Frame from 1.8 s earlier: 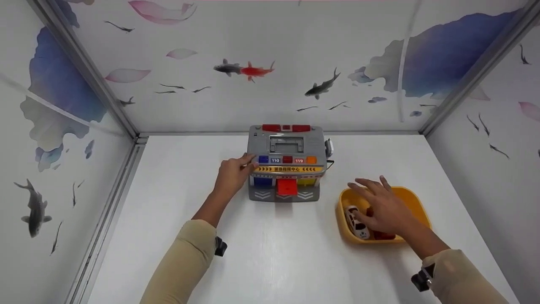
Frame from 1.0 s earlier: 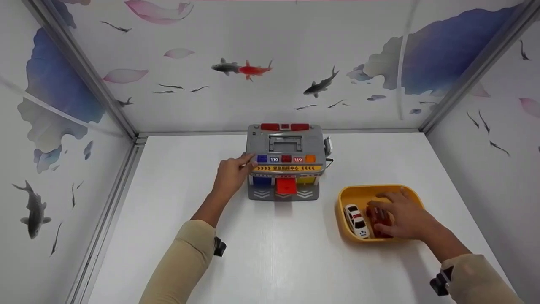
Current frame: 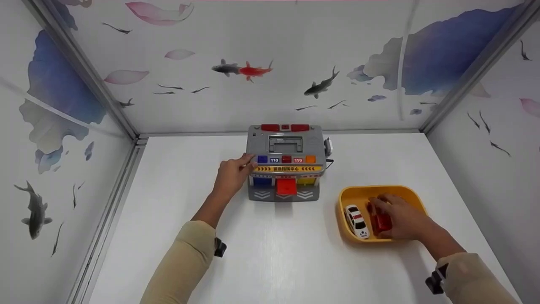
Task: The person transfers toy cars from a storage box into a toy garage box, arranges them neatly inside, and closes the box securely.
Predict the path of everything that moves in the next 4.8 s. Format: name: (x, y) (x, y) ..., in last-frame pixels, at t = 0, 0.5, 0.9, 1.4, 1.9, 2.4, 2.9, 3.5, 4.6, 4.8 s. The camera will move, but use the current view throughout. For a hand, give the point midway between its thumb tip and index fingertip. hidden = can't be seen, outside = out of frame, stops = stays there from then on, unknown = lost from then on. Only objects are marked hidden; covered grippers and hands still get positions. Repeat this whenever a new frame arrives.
red toy car: (381, 220) (382, 214) (377, 209) (368, 207) (355, 205) (339, 205) (327, 209) (317, 213) (295, 216) (293, 215)
right hand: (375, 219) (378, 213) (373, 207) (366, 205) (352, 203) (337, 204) (324, 208) (314, 211) (294, 214) (292, 212)

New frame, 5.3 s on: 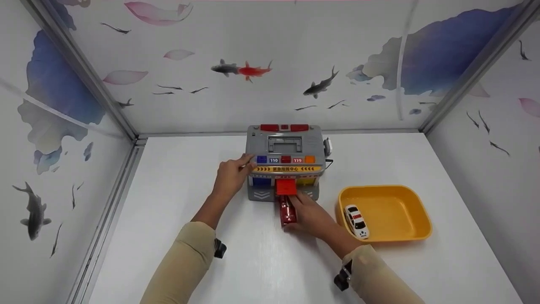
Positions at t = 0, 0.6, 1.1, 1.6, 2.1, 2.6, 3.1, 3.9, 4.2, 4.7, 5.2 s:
red toy car: (288, 211) (286, 209) (285, 207) (284, 205) (283, 203) (283, 201) (282, 199) hidden hidden hidden hidden

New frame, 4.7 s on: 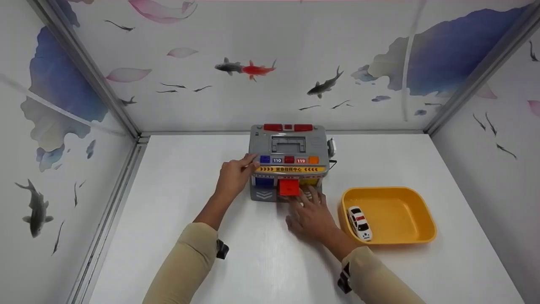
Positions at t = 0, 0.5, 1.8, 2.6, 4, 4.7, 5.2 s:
right hand: (291, 206) (292, 202) (301, 200) (296, 186) (290, 178) stops

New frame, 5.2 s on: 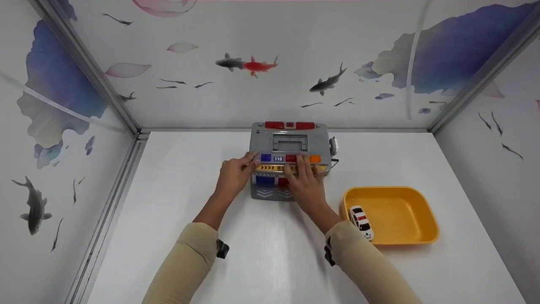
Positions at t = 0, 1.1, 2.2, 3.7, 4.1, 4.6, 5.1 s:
right hand: (292, 174) (292, 176) (278, 176) (274, 178) (276, 184) (307, 195) (342, 200)

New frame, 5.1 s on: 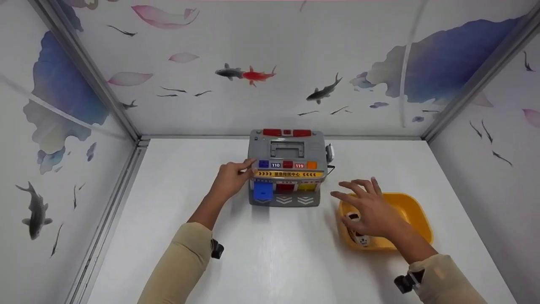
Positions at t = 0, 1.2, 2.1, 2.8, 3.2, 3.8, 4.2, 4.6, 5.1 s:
white toy police car: (359, 230) (357, 226) (359, 219) (344, 216) (331, 216) (317, 219) (308, 220) (294, 221) (280, 219)
right hand: (338, 206) (354, 227) (356, 220) (346, 216) (334, 217) (317, 219) (308, 219) (295, 220) (282, 219)

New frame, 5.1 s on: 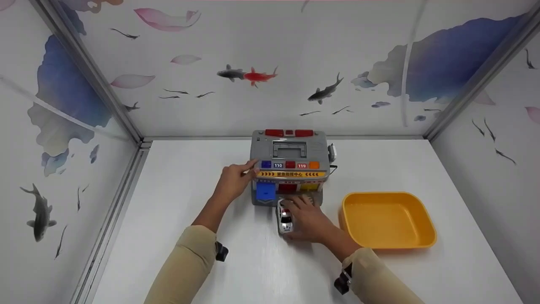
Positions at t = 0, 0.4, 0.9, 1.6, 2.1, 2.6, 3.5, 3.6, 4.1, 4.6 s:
white toy police car: (285, 218) (275, 218) (269, 216) (267, 213) (266, 207) (263, 206) (264, 203) hidden hidden hidden
right hand: (285, 219) (276, 218) (270, 216) (268, 214) (272, 206) stops

